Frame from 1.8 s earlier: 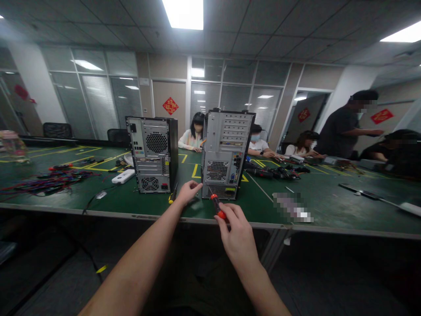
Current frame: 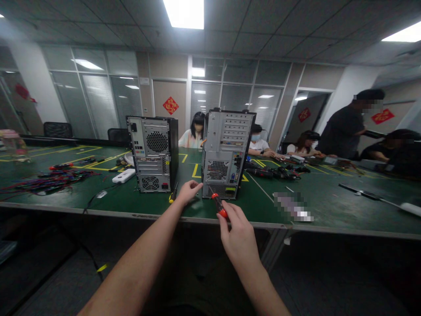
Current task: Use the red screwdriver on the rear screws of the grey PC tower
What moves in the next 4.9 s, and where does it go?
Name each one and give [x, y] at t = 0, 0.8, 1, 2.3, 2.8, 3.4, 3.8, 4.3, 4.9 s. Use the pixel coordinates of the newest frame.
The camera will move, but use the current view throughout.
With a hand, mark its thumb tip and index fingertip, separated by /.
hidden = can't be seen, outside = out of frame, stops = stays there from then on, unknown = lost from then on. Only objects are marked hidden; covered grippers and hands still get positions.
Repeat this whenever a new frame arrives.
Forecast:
right hand: [222, 214]/[219, 201] [222, 215]/[214, 208] stops

